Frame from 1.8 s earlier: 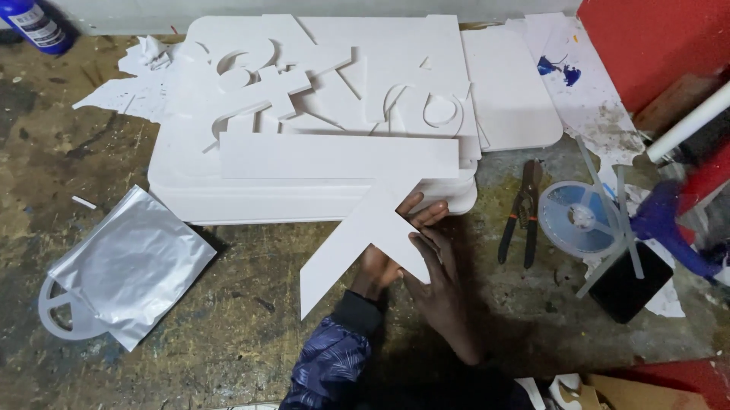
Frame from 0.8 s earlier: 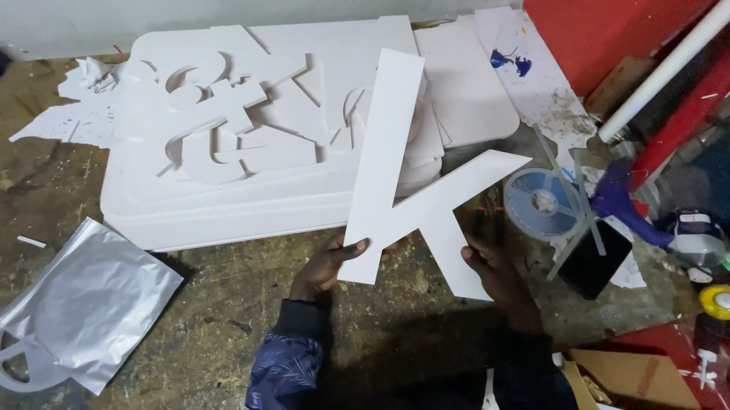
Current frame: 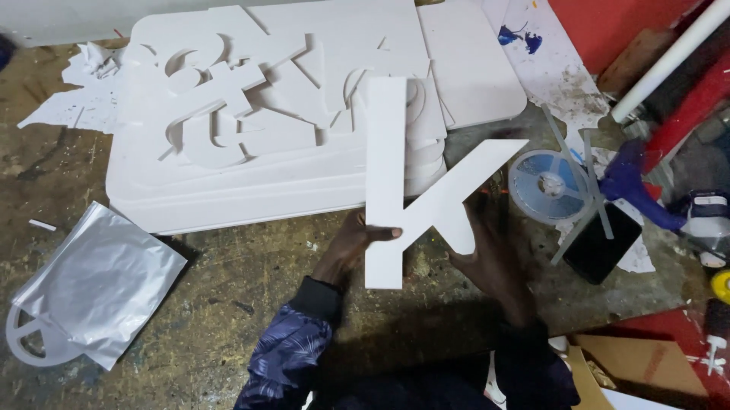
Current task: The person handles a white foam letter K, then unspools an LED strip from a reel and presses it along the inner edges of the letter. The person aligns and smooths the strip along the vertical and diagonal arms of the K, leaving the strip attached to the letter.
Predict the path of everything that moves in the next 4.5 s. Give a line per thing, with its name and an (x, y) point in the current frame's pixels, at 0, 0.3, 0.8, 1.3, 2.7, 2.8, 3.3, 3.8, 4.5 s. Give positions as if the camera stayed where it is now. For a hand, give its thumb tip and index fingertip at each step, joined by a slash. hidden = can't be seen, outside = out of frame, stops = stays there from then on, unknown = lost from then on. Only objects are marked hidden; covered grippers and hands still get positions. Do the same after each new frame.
white foam letter K: (417, 214) (415, 233) (416, 257) (405, 260) (398, 186) (375, 168) (422, 175) (467, 138) (431, 173)
left hand: (402, 236)/(399, 210) (337, 157)/(339, 147) (345, 161)/(341, 155) (328, 141)/(324, 164) (372, 198)/(362, 192) (346, 176)/(338, 173) (373, 161)/(384, 141) (392, 191)/(356, 138) (312, 155)/(329, 154)
right hand: (445, 259)/(464, 203) (456, 258)/(458, 208) (461, 275)/(451, 222) (448, 274)/(440, 225) (427, 220)/(451, 172) (461, 226)/(472, 181) (447, 223)/(457, 187) (488, 194)/(486, 185) (449, 223)/(443, 225)

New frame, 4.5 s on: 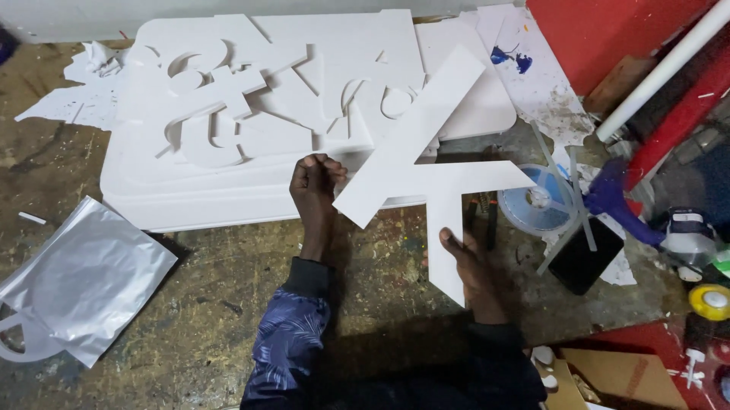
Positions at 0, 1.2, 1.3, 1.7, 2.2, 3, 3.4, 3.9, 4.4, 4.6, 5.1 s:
white foam letter K: (422, 179) (374, 169) (371, 172) (405, 149) (441, 124) (392, 187) (381, 221) (417, 210) (405, 212) (401, 211) (390, 246)
left hand: (306, 157)/(324, 158) (360, 176)/(371, 185) (376, 173)/(397, 173) (410, 224)/(422, 197) (427, 248)/(413, 201) (363, 208)/(371, 190) (362, 215)/(345, 191) (347, 215)/(332, 183) (354, 207)/(332, 171) (350, 210)/(331, 172) (285, 195)/(268, 174)
right hand: (439, 227)/(433, 230) (397, 221)/(384, 222) (389, 234)/(388, 210) (422, 213)/(415, 202) (437, 186)/(445, 172) (420, 240)/(418, 222) (394, 256)/(421, 211) (433, 234)/(454, 202) (416, 233)/(438, 204) (415, 232)/(437, 202) (413, 247)/(415, 208)

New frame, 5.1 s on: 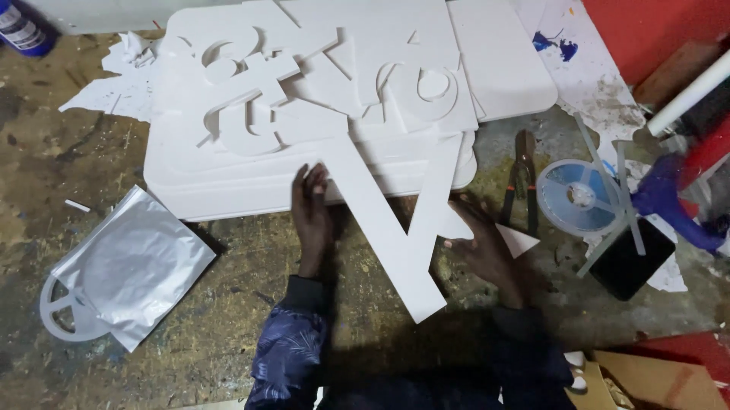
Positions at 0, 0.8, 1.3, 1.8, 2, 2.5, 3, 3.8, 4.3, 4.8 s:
white foam letter K: (420, 241) (433, 233) (445, 253) (451, 270) (449, 269) (453, 271) stops
plastic reel of blue LED strip: (581, 195) (581, 195) (581, 195) (581, 195) (581, 195) (581, 195) (581, 195) (587, 204) (557, 199) (462, 233)
left hand: (318, 186)/(303, 165) (365, 268)/(349, 237) (387, 298)/(377, 280) (435, 324)/(430, 282) (425, 307)/(422, 263) (465, 317)/(466, 274) (531, 272)/(554, 234) (524, 304)/(528, 266) (515, 252)/(500, 205) (458, 245)/(446, 220)
right hand: (445, 244)/(449, 204) (422, 248)/(434, 223) (449, 267)/(448, 250) (459, 276)/(457, 270) (460, 278)/(458, 273) (495, 273)/(496, 263) (547, 249)/(568, 220) (563, 230)/(561, 218) (589, 244)/(573, 233) (517, 244)/(532, 215)

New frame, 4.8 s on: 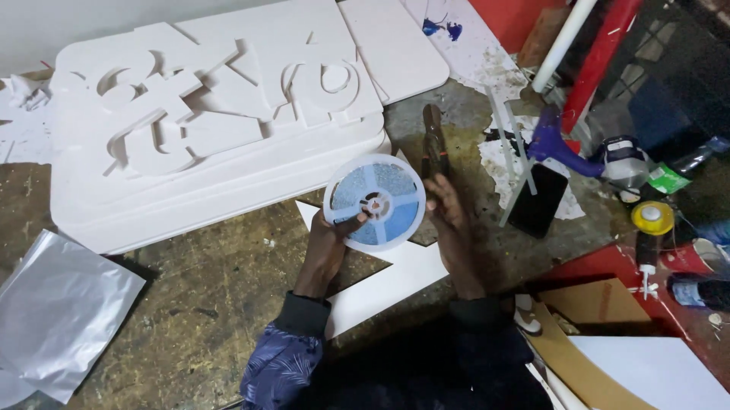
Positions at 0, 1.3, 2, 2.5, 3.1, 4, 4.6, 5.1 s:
plastic reel of blue LED strip: (375, 204) (310, 175) (327, 169) (287, 166) (331, 175) (316, 175) (326, 179) (316, 175)
blue and white LED strip: hidden (419, 158) (430, 159) (427, 197) (444, 214) (440, 206) (454, 216) (455, 216)
left hand: (371, 214)/(359, 195) (317, 188)/(297, 177) (330, 180)/(310, 169) (284, 176)/(266, 168) (337, 187)/(320, 177) (318, 188)/(300, 177) (329, 187)/(311, 177) (320, 184)/(300, 173)
right hand: (428, 204)/(437, 176) (372, 225)/(376, 190) (371, 208)/(384, 173) (452, 202)/(439, 189) (350, 231)/(338, 235) (420, 203)/(419, 196) (380, 221)/(373, 222) (365, 219)/(376, 180)

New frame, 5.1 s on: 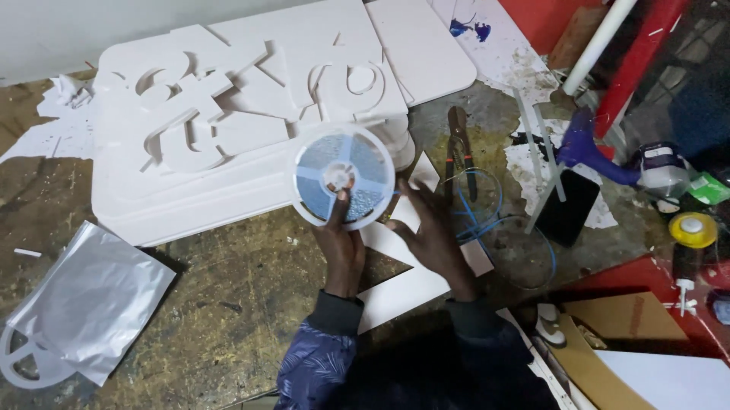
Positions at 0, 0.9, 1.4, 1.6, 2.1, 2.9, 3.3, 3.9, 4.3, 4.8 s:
plastic reel of blue LED strip: (340, 178) (344, 184) (342, 190) (297, 187) (342, 187) (324, 191) (317, 187) (298, 186) (343, 194) (329, 189)
blue and white LED strip: (479, 222) (477, 214) (488, 201) (464, 218) (477, 214) (478, 209) (486, 197) (471, 205) (481, 193) (475, 198)
left hand: (344, 187)/(325, 175) (343, 190)/(336, 187) (345, 203)/(326, 185) (303, 200)/(297, 189) (339, 197)/(334, 185) (326, 201)/(314, 186) (318, 199)/(306, 184) (294, 199)/(284, 186) (336, 197)/(323, 186) (325, 197)/(313, 188)
right hand: (387, 222)/(399, 184) (383, 224)/(394, 187) (439, 178)/(435, 185) (513, 178)/(490, 164) (369, 232)/(368, 241) (378, 228)/(373, 232) (407, 222)/(406, 200) (499, 182)/(509, 167) (397, 201)/(390, 172) (512, 213)/(521, 180)

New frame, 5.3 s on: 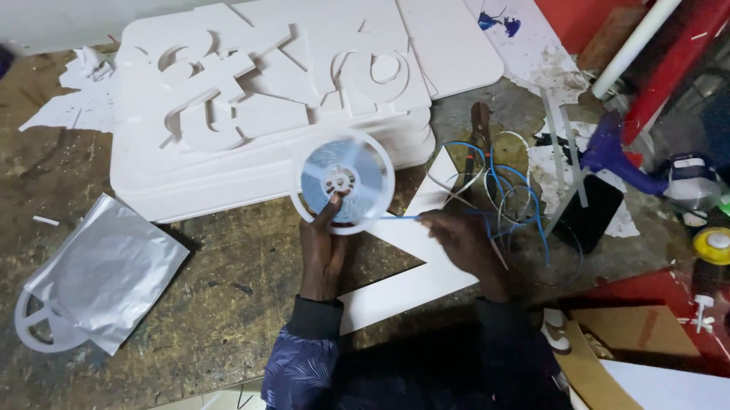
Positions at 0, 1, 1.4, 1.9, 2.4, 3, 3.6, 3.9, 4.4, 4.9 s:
plastic reel of blue LED strip: (341, 181) (319, 182) (371, 191) (346, 190) (409, 220) (551, 77) stops
blue and white LED strip: (502, 199) (485, 208) (503, 202) (484, 202) (508, 200) (493, 185) (501, 180) (498, 180) (490, 197) (493, 201)
left hand: (339, 195)/(334, 186) (319, 190)/(311, 176) (371, 203)/(359, 187) (349, 201)/(333, 188) (408, 214)/(403, 213) (426, 211)/(432, 207) (437, 175)/(442, 172) (422, 190)/(429, 189) (384, 219)/(391, 208) (401, 238)/(407, 229)
right hand: (431, 228)/(420, 220) (524, 213)/(513, 211) (411, 221)/(421, 176) (479, 220)/(490, 182) (452, 239)/(445, 238) (487, 207)/(487, 189) (471, 216)/(471, 200) (492, 200)/(494, 172) (418, 237)/(409, 245) (409, 244)/(401, 252)

